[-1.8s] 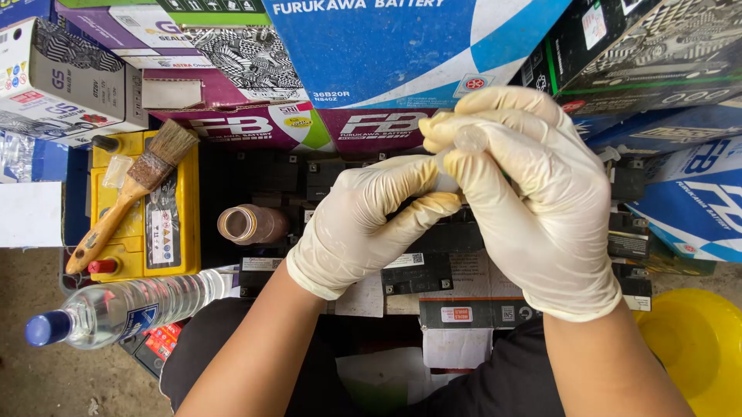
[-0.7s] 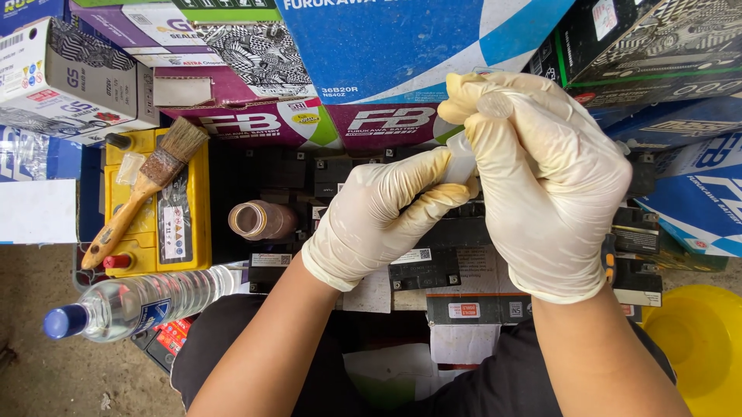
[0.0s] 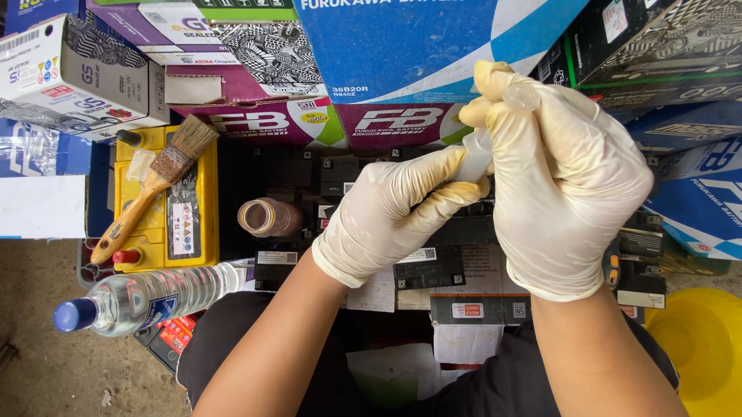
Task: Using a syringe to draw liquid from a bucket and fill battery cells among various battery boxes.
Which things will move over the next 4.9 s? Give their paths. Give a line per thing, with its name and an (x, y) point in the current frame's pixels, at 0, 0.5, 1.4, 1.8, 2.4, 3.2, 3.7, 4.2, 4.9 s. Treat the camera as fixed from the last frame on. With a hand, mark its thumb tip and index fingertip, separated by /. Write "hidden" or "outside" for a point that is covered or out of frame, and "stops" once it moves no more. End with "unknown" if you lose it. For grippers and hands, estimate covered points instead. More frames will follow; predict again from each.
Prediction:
clear plastic syringe with needle: (479, 151) (476, 157) (475, 164) (479, 167) (485, 164) (485, 154) (475, 151) (463, 148) (476, 149)
left hand: (471, 194)/(474, 186) (464, 187)/(477, 171) (467, 147)/(498, 120) (469, 153)/(501, 125) (474, 154)/(492, 158) (476, 154)/(496, 150) (467, 156)/(486, 150) (465, 150)/(473, 148) (476, 161)/(491, 144)
right hand: (510, 92)/(490, 85) (503, 109)/(479, 101) (493, 118)/(469, 85) (503, 117)/(472, 101) (501, 119)/(484, 92) (504, 102)/(482, 92) (488, 103)/(466, 95) (474, 117)/(451, 95) (500, 102)/(471, 93)

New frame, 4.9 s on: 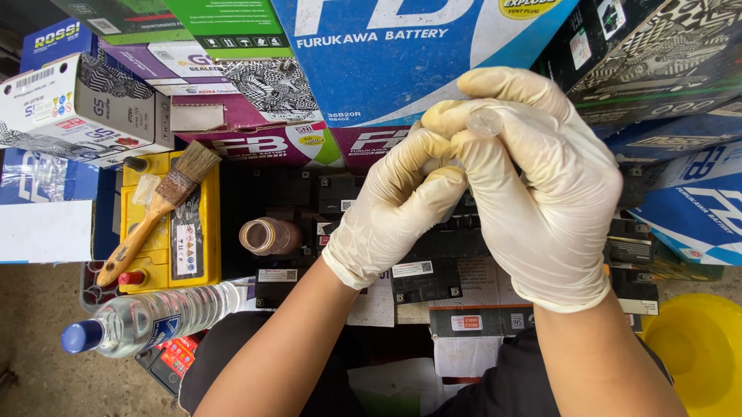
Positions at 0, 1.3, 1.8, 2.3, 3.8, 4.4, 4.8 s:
clear plastic syringe with needle: (454, 166) (460, 168) (465, 168) (465, 167) (466, 163) (480, 157) (481, 157)
left hand: (456, 177)/(470, 160) (456, 182)/(464, 159) (456, 185)/(467, 154) (454, 187)/(465, 150) (458, 183)/(473, 131) (464, 184)/(477, 176) (461, 184)/(479, 167)
right hand: (469, 126)/(446, 116) (473, 134)/(457, 128) (481, 137)/(456, 136) (483, 138)/(448, 133) (485, 120)/(462, 123) (507, 87)/(468, 101) (507, 88)/(467, 99)

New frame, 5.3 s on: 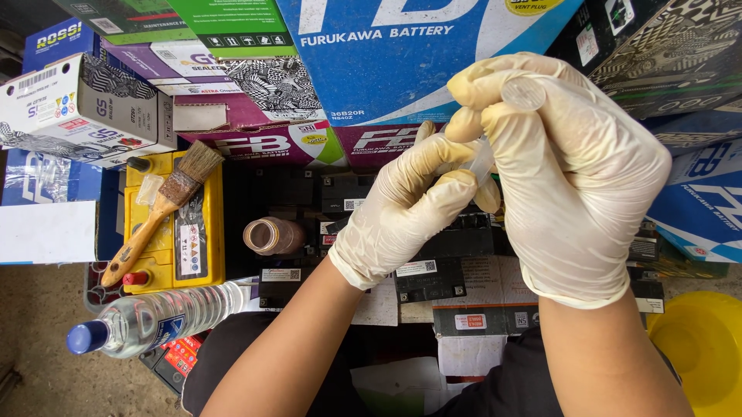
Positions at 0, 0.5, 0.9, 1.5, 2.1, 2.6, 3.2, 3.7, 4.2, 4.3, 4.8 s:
clear plastic syringe with needle: (482, 158) (482, 157) (482, 163) (482, 163) (481, 162) (480, 159) (493, 153) (506, 154) stops
left hand: (464, 182)/(482, 165) (465, 183)/(477, 168) (460, 189)/(473, 132) (462, 185)/(481, 137) (461, 190)/(469, 127) (461, 185)/(476, 128) (470, 184)/(483, 179) (475, 188)/(506, 180) (474, 188)/(502, 183) stops
right hand: (509, 87)/(470, 96) (504, 93)/(471, 96) (512, 109)/(468, 118) (512, 113)/(466, 117) (515, 109)/(466, 114) (510, 97)/(462, 113) (524, 84)/(480, 98) (558, 92)/(496, 98) (547, 87)/(495, 94) stops

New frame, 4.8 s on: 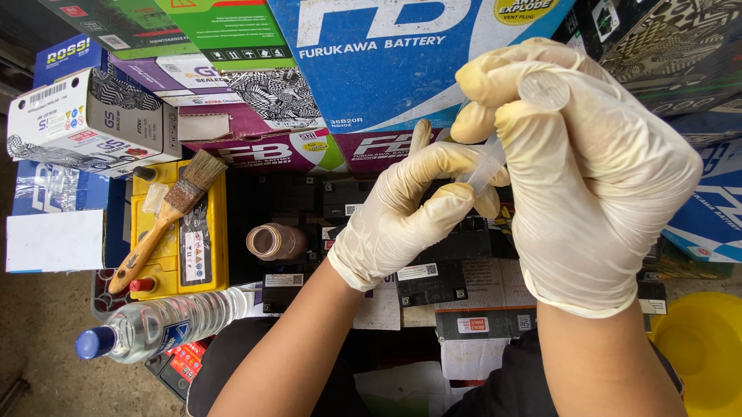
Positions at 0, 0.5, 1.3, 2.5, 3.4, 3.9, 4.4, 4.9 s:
clear plastic syringe with needle: (489, 161) (489, 162) (490, 162) (394, 160) outside outside outside outside
left hand: (464, 192)/(489, 191) (464, 194)/(489, 192) (464, 194)/(486, 193) (421, 204)/(444, 193) outside outside outside outside
right hand: (523, 92)/(481, 103) (524, 97)/(477, 107) (525, 92)/(481, 105) (541, 194)/(600, 90) outside outside outside outside

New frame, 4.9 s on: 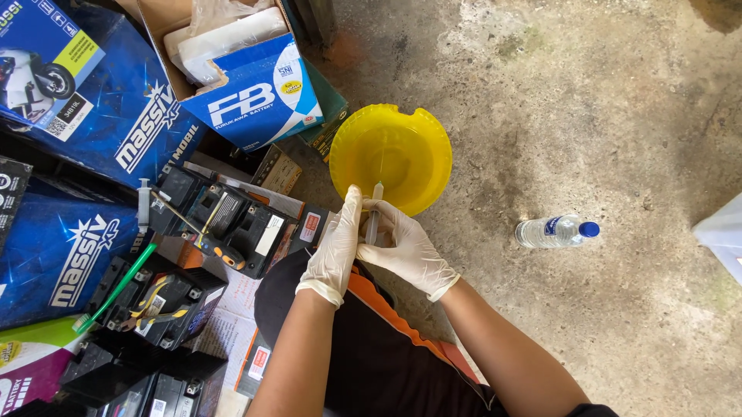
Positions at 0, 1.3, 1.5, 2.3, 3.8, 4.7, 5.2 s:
clear plastic syringe with needle: (373, 214) (371, 205) (368, 201) (355, 210) (368, 200) (360, 200) (360, 207)
left hand: (372, 176)/(374, 189) (384, 194)/(374, 189) (362, 191)/(360, 194) (336, 186)/(360, 202) (366, 212)/(369, 204) (359, 209)/(360, 200) (360, 220)/(369, 209)
right hand: (351, 248)/(356, 203) (367, 215)/(359, 208) (362, 215)/(360, 207) (371, 229)/(353, 187) (367, 206)/(368, 204) (383, 195)/(375, 207) (346, 240)/(360, 184)

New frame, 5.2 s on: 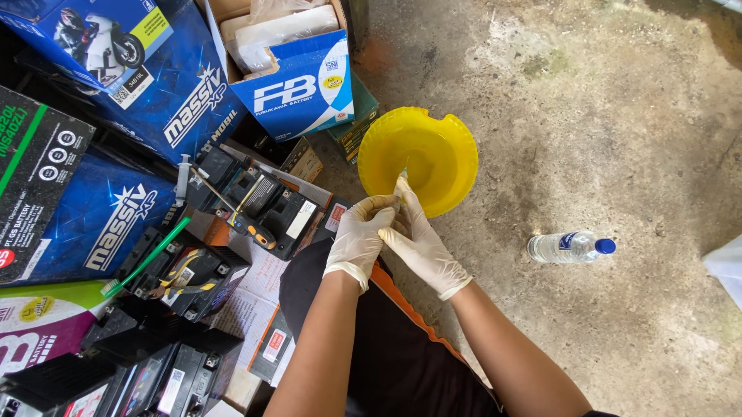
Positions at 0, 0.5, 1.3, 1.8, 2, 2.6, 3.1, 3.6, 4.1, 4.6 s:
left hand: (395, 212)/(403, 204) (402, 212)/(405, 200) (404, 208)/(383, 194) (385, 185)/(377, 190) (408, 168)/(399, 174) (405, 164)/(397, 181) (360, 172)/(395, 192) (380, 170)/(398, 181) (391, 166)/(372, 184) (389, 169)/(393, 192)
right hand: (380, 230)/(398, 177) (373, 256)/(389, 182) (374, 250)/(384, 180) (385, 229)/(395, 185) (377, 226)/(385, 190) (370, 220)/(378, 195) (365, 222)/(373, 191) (371, 219)/(377, 187) (363, 216)/(368, 187) (368, 222)/(371, 196)

